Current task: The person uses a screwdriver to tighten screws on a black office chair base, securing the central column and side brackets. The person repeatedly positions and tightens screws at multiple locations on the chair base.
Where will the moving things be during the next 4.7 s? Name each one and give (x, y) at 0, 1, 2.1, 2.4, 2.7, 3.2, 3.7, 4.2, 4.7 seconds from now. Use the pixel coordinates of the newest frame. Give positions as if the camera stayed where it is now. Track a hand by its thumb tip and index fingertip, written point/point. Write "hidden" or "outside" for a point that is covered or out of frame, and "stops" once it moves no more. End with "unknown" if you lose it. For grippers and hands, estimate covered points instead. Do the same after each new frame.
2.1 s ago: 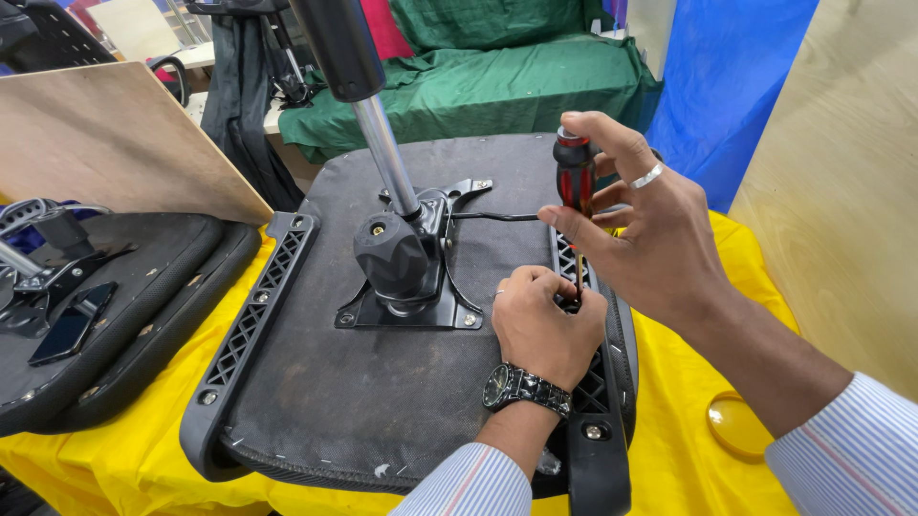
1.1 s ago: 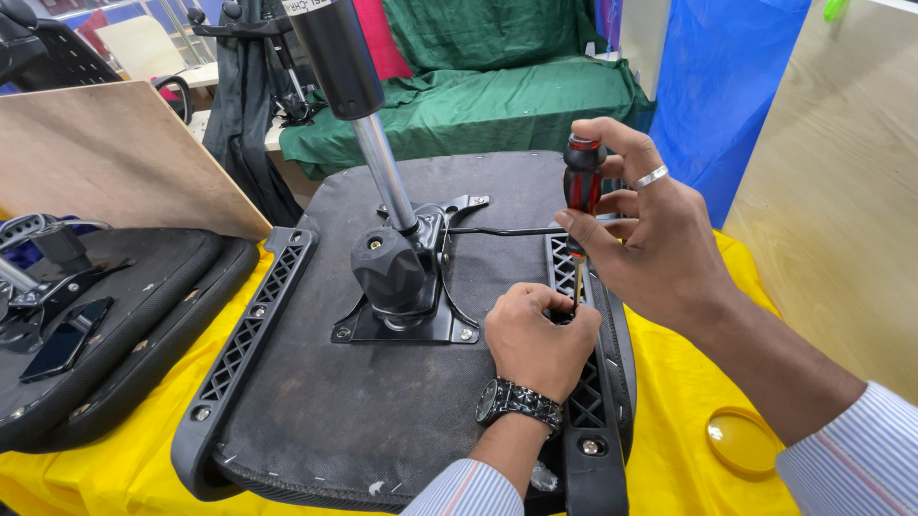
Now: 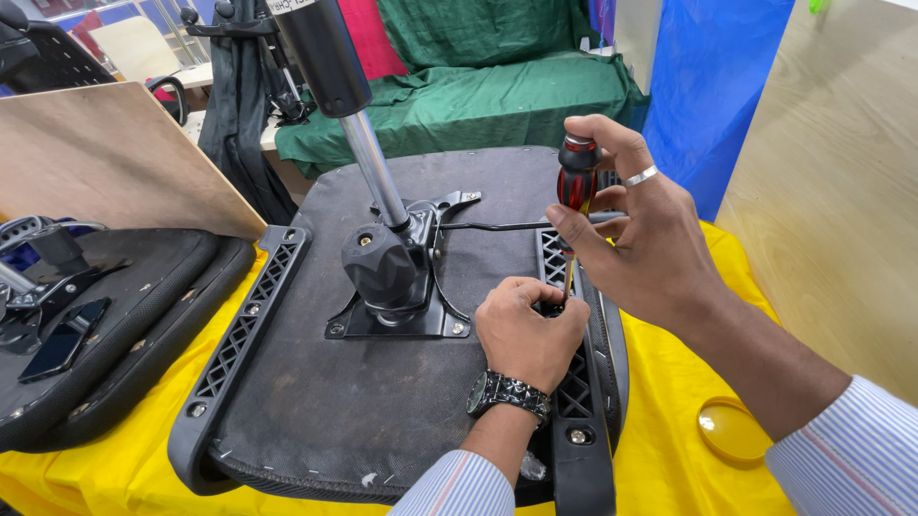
red and black screwdriver: (575, 191) (582, 192) (580, 203) (573, 195) (560, 194) (354, 196) (212, 226) (200, 238) (202, 220)
left hand: (573, 304)/(559, 301) (569, 303)/(559, 300) (566, 303)/(558, 298) (561, 292)/(551, 283) (513, 302)/(505, 291) (327, 305)/(326, 296) (217, 327)/(209, 303) (240, 313)/(231, 293) (241, 306)/(235, 292)
right hand: (550, 216)/(578, 120) (556, 219)/(591, 123) (544, 239)/(591, 126) (544, 229)/(593, 118) (502, 222)/(571, 131) (312, 261)/(343, 230) (174, 269)/(214, 245) (175, 275)/(204, 257) (186, 269)/(211, 248)

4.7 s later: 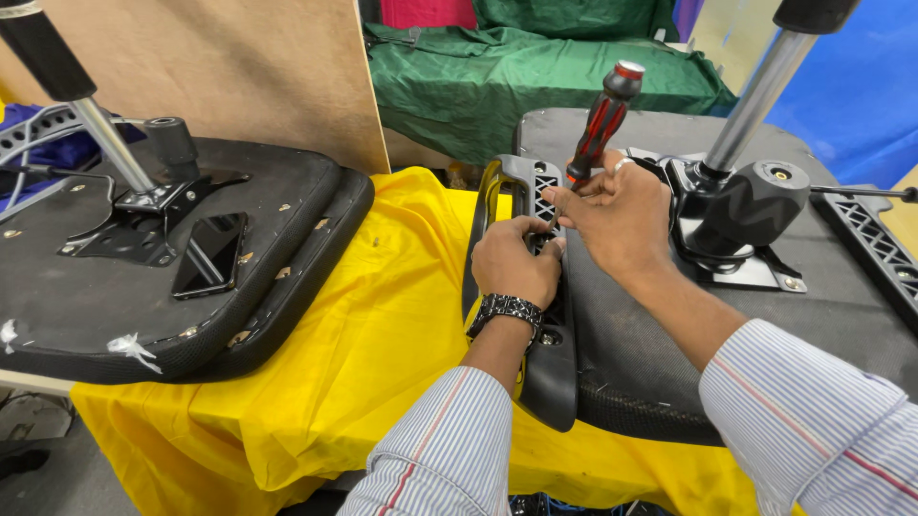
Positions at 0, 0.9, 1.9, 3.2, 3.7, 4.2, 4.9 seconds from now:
red and black screwdriver: (595, 136) (580, 145) (573, 151) (569, 145) (575, 142) (572, 142) (564, 149)
left hand: (562, 244)/(543, 229) (553, 231)/(544, 232) (543, 234)/(536, 233) (549, 227)/(538, 233) stops
right hand: (548, 192)/(574, 172) (545, 218)/(549, 204) (536, 220)/(540, 213) (540, 215)/(543, 209) (542, 212)/(548, 202) (544, 214)/(547, 201) (546, 217)/(548, 211)

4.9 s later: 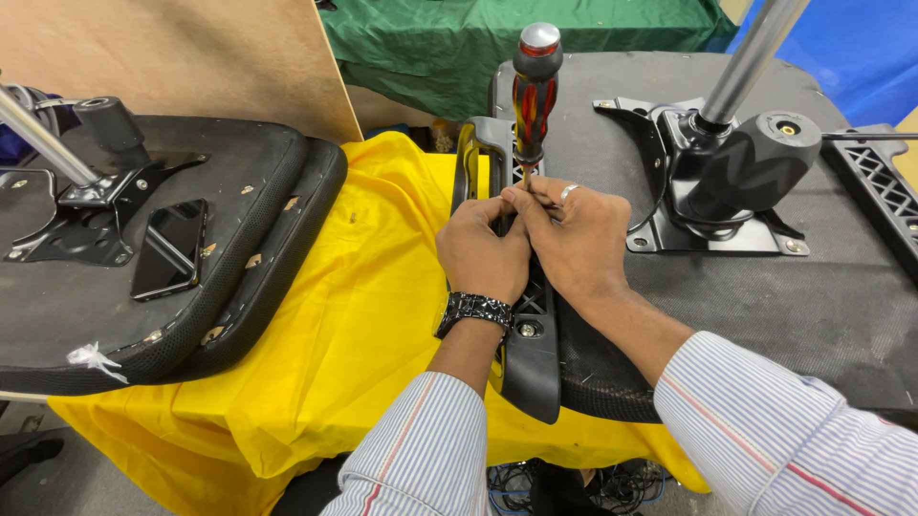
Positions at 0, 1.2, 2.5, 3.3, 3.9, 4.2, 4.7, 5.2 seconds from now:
red and black screwdriver: (532, 112) (618, 110) outside outside (914, 150) (894, 143) (876, 155) (869, 153)
left hand: (528, 206)/(511, 207) (570, 269)/(555, 267) (912, 310)/(866, 275) (824, 270)/(799, 257) (827, 273)/(798, 252) (832, 274)/(806, 254) (836, 262)/(805, 251) (829, 262)/(799, 253)
right hand: (515, 192)/(518, 184) (563, 226)/(565, 201) outside (876, 213)/(883, 207) (858, 216)/(858, 210) (848, 217)/(855, 210) (855, 225)/(847, 211) (846, 228)/(846, 205)

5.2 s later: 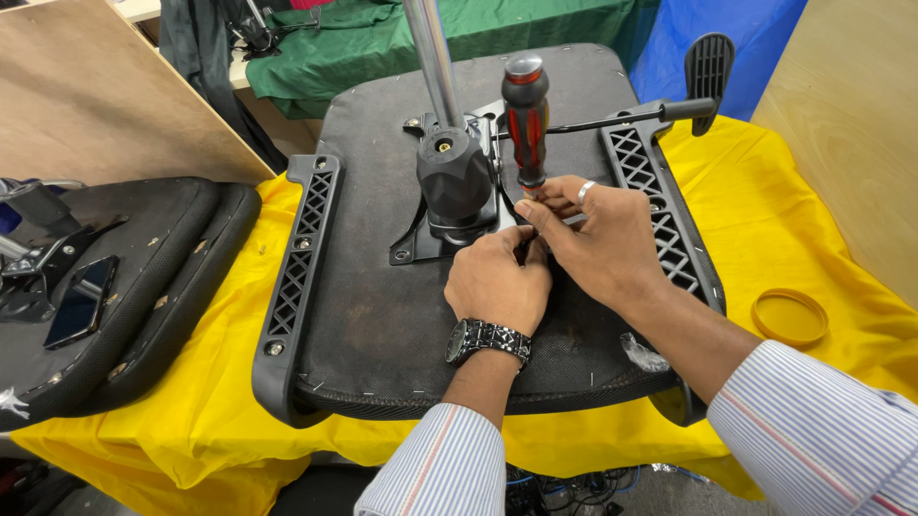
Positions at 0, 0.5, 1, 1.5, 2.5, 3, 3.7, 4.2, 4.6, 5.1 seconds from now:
red and black screwdriver: (528, 138) (543, 148) (536, 138) (535, 133) (524, 136) (545, 124) stops
right hand: (525, 209)/(532, 186) (510, 193)/(534, 151) (505, 179)/(527, 142) (505, 176)/(526, 135) (512, 184)/(544, 125) (527, 176)/(553, 118) (529, 171)/(558, 111) (519, 168)/(551, 120) (529, 164)/(554, 96) (529, 170)/(554, 104)

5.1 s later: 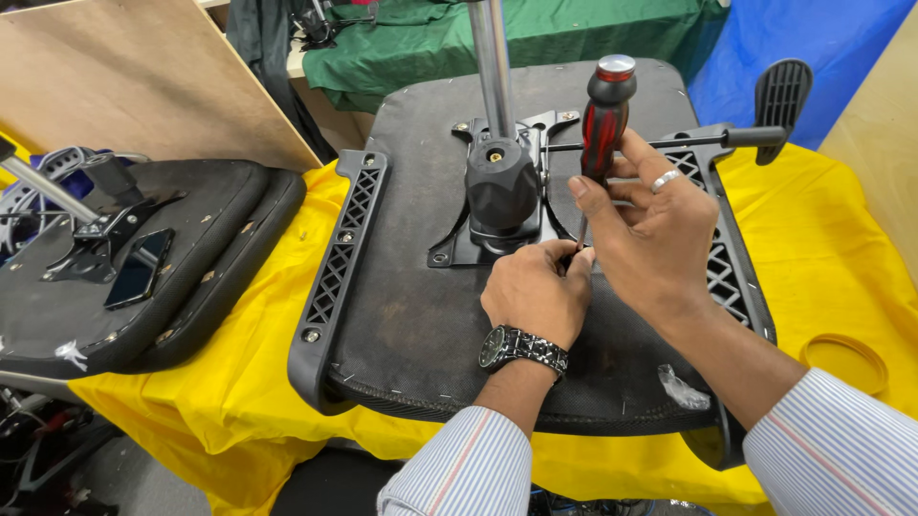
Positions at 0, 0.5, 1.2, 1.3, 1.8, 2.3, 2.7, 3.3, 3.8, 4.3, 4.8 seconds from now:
right hand: (578, 187)/(611, 123) (567, 187)/(598, 137) (569, 187)/(596, 130) (579, 180)/(602, 118) (566, 177)/(603, 119) (572, 178)/(616, 108) (586, 171)/(636, 85) (585, 179)/(644, 84) (570, 191)/(608, 140) (595, 180)/(631, 110) (585, 177)/(629, 95)

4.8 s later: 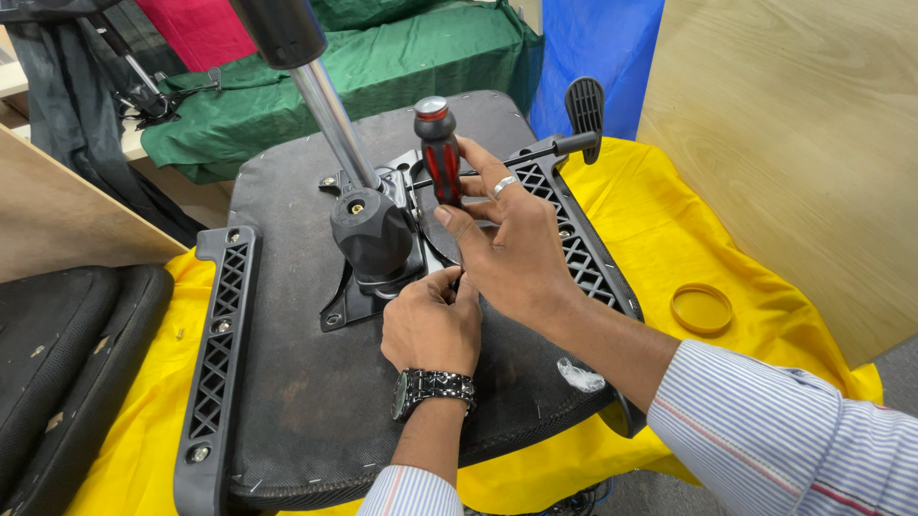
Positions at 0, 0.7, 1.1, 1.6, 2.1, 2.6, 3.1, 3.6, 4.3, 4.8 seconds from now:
red and black screwdriver: (442, 169) (458, 161) (437, 175) (426, 180) (445, 169) (445, 170) (456, 168) stops
right hand: (444, 217)/(462, 139) (450, 210)/(477, 120) (427, 226)/(454, 156) (420, 231)/(436, 178) (428, 225)/(447, 166) (435, 218)/(452, 156) (447, 211)/(473, 135) (441, 212)/(469, 133) (446, 208)/(503, 107) (428, 190)/(464, 103)

